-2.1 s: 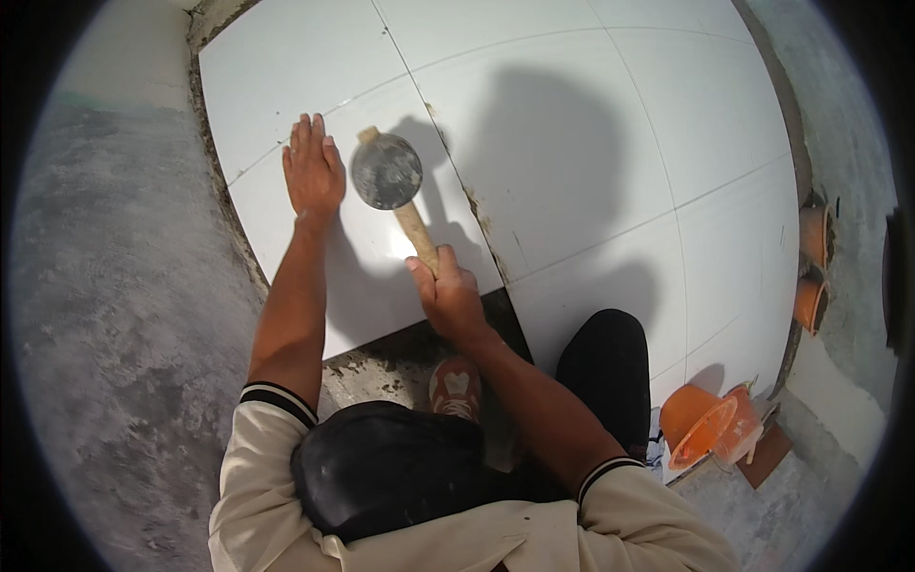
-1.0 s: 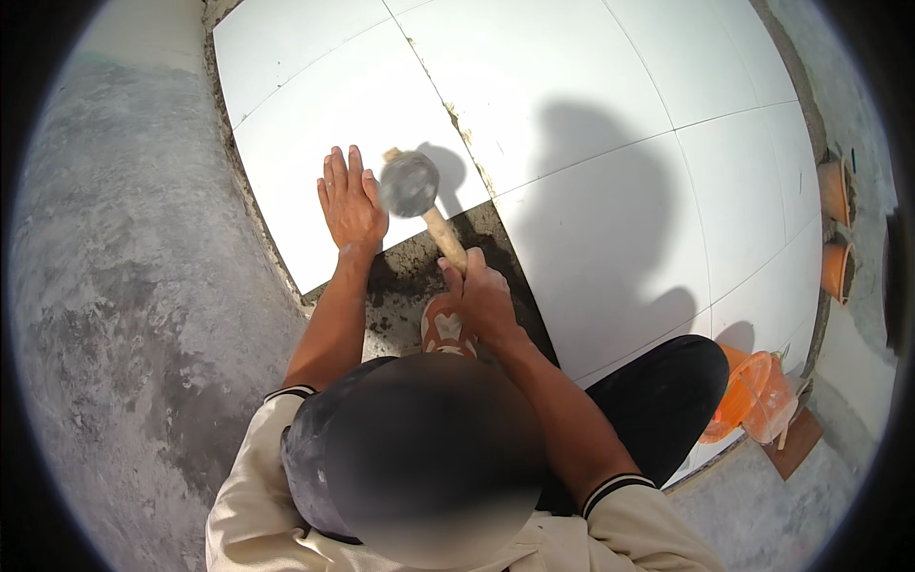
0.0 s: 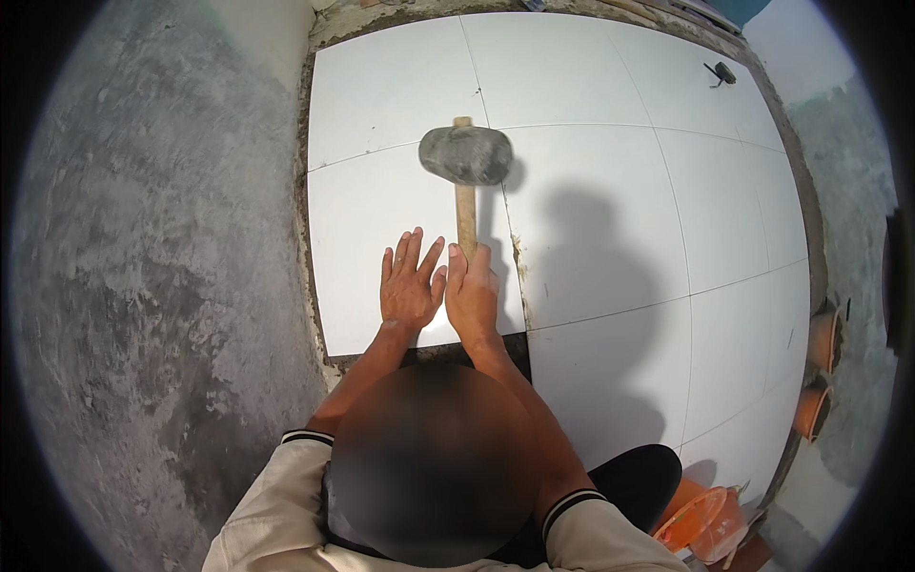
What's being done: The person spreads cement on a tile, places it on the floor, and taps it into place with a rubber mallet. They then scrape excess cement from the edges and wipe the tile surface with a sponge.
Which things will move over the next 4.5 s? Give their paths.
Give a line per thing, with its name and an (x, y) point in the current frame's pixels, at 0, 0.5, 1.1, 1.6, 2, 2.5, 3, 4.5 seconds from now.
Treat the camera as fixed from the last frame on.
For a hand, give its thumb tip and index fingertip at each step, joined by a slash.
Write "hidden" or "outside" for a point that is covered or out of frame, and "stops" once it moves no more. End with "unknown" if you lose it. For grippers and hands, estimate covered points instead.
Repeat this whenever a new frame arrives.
rubber mallet with wooden handle: (465, 183) (436, 195) (440, 189) (450, 195) (395, 191) (370, 170) (533, 204) (382, 187)
left hand: (442, 269)/(440, 239) (442, 270)/(434, 241) (445, 266)/(439, 237) (448, 266)/(445, 235) (452, 270)/(427, 229) (450, 266)/(433, 235) (375, 186)/(346, 169) (427, 276)/(391, 249)
right hand: (450, 249)/(463, 253) (434, 245)/(452, 248) (444, 241)/(464, 242) (449, 252)/(465, 252) (412, 231)/(431, 226) (397, 224)/(418, 222) (527, 270)/(534, 284) (392, 237)/(411, 237)

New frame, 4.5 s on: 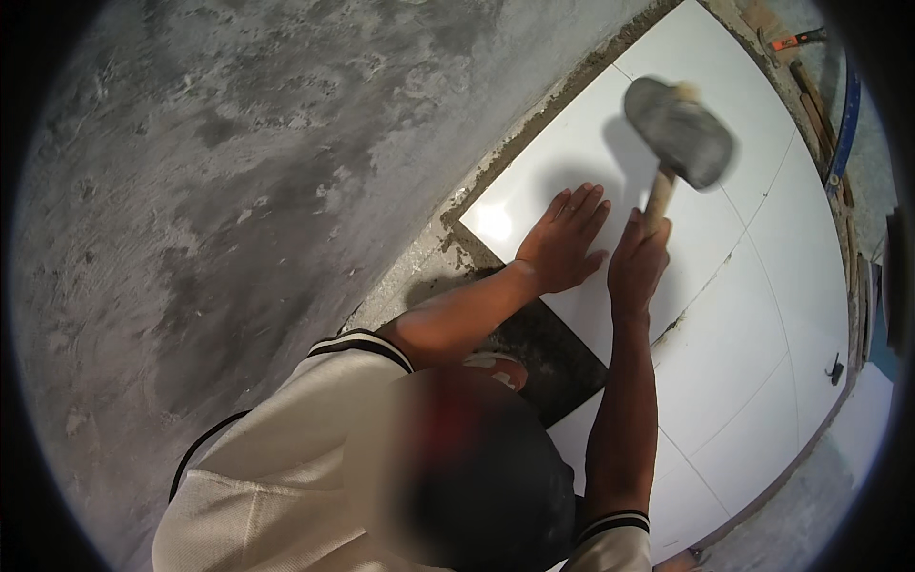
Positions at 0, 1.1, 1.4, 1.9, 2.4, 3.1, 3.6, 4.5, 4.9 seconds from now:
rubber mallet with wooden handle: (668, 167) (644, 203) (630, 205) (605, 244) (595, 219) (703, 201) (684, 142) (714, 235) (670, 293)
right hand: (631, 208)/(636, 223) (603, 258)/(613, 266) (598, 259)/(608, 269) (582, 287)/(594, 289) (571, 283)/(586, 285) (647, 235)/(649, 243) (640, 212)/(643, 221) (659, 274)/(659, 288) (601, 331)/(604, 340)

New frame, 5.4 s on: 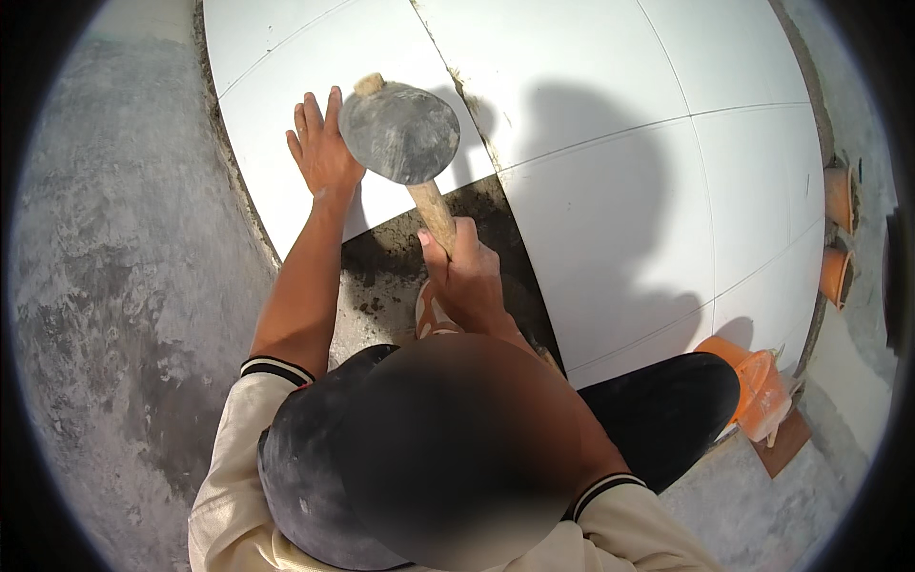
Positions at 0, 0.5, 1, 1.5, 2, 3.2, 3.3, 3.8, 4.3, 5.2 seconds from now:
rubber mallet with wooden handle: (419, 177) (440, 96) (377, 66) (358, 66) (412, 129) (424, 19) (373, 47) (335, 39) (634, 94) (685, 151)
left hand: (350, 118)/(336, 93) (344, 123)/(328, 99) (344, 124)/(334, 99) (334, 131)/(326, 106) (333, 124)/(324, 101) (341, 123)/(331, 97) (339, 126)/(329, 99) (335, 128)/(325, 100) (338, 118)/(328, 95) (469, 196)/(479, 152)
right hand: (426, 236)/(450, 237) (427, 179)/(447, 176) (375, 126)/(400, 128) (359, 135)/(386, 134) (409, 199)/(430, 195) (398, 95)/(418, 97) (380, 103)/(401, 105) (348, 113)/(374, 111) (598, 149)/(599, 165) (650, 171)/(633, 188)

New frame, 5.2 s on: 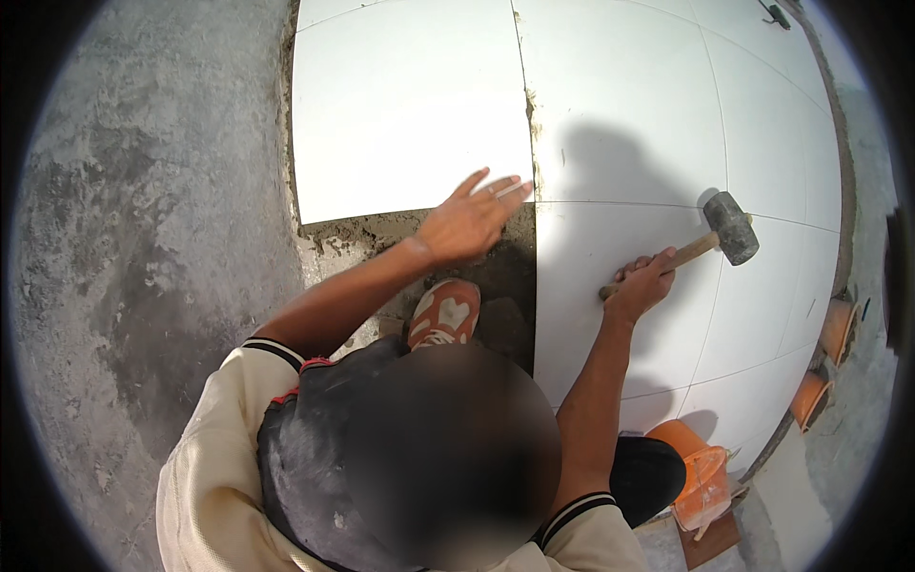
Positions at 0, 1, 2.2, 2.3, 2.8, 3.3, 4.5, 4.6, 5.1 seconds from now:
rubber mallet with wooden handle: (712, 240) (710, 229) (484, 162) (489, 139) (441, 29) (381, 32) (689, 154) (689, 153) (595, 85)
left hand: (501, 214)/(526, 177) (471, 195)/(464, 158) (411, 118)/(396, 96) (410, 124)/(393, 101) (407, 127)/(370, 95) (412, 127)/(379, 91) (325, 34)/(296, 29) (325, 38)/(296, 34) (449, 121)/(423, 87)
right hand: (674, 248)/(652, 258) (659, 244)/(640, 253) (481, 224)/(500, 229) (482, 215)/(500, 221) (427, 106)/(444, 117) (399, 93)/(420, 101) (656, 188)/(638, 210) (656, 187)/(638, 209) (580, 155)/(579, 174)

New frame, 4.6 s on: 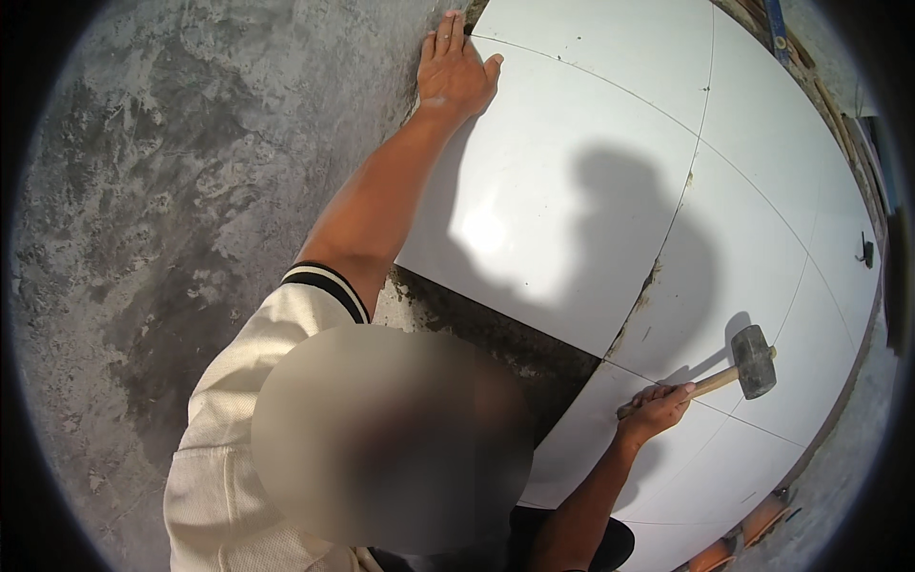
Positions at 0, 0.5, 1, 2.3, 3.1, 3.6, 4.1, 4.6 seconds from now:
rubber mallet with wooden handle: (735, 373) (702, 284) (519, 147) (594, 254) (539, 136) (579, 166) (641, 195) (693, 388)
left hand: (493, 57)/(463, 29) (573, 239)/(568, 188) (566, 251)/(561, 206) (523, 320)/(525, 283) (552, 256)/(557, 212) (556, 258)/(562, 209) stops
right hand: (694, 385)/(670, 392) (658, 333)/(646, 343) (555, 215)/(571, 224) (581, 315)/(583, 318) (546, 217)/(557, 225) (557, 240)/(579, 243) (600, 259)/(614, 275) (658, 396)/(672, 395)

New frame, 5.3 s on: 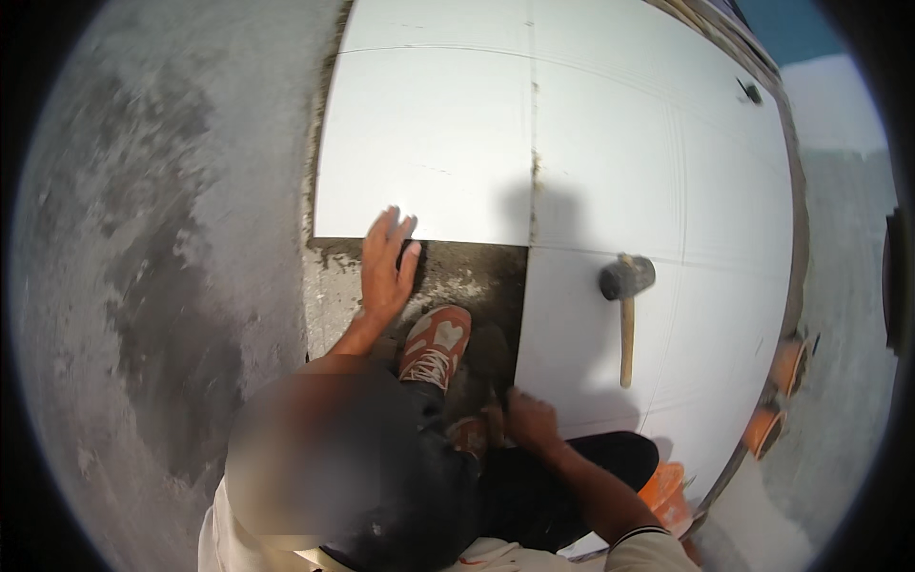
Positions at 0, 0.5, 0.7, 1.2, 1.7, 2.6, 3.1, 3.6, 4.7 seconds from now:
metal trowel with wooden handle: (495, 383) (472, 345) (363, 201) (330, 85) (331, 86) (331, 112) (350, 208) (323, 110) (336, 166)
left hand: (418, 247)/(408, 219) (356, 318)/(350, 297) (341, 322)/(335, 300) (345, 324)/(336, 302) (344, 325)/(335, 301) (346, 329)/(338, 307) (339, 349)/(327, 328) (347, 348)/(330, 326) (350, 339)/(336, 318)
right hand: (493, 412)/(513, 403) (505, 383)/(520, 364) (409, 225)/(416, 219) (338, 81)/(346, 89) (339, 84)/(350, 93) (355, 115)/(356, 130) (392, 225)/(400, 221) (337, 101)/(342, 116) (371, 167)/(368, 182)

